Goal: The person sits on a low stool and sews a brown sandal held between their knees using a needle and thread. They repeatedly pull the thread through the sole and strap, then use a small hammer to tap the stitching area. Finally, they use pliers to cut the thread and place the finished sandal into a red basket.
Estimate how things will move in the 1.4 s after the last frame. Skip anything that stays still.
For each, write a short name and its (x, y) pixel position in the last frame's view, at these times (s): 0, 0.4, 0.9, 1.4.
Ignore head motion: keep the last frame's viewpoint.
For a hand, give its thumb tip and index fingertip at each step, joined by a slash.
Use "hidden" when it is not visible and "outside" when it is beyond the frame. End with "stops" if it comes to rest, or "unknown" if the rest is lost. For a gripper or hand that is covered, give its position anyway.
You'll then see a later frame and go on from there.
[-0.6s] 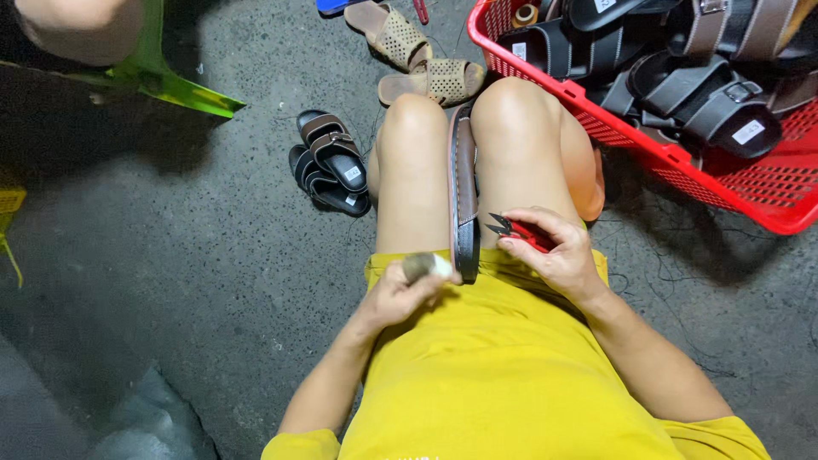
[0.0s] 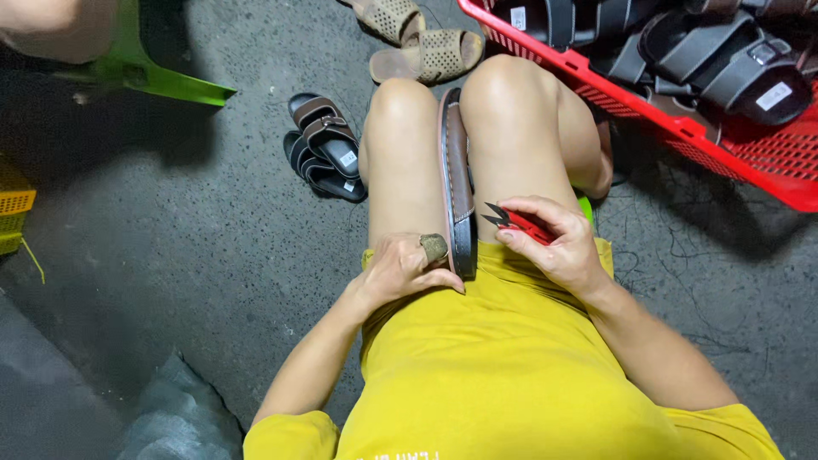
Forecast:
red thread snips: (519, 224) (517, 228) (514, 241) hidden
left hand: (466, 284)/(422, 270) (471, 283)/(432, 267) (462, 282)/(439, 269) (454, 273)/(458, 280)
right hand: (499, 235)/(501, 208) (495, 238)/(499, 210) (493, 255)/(492, 226) (488, 269)/(488, 259)

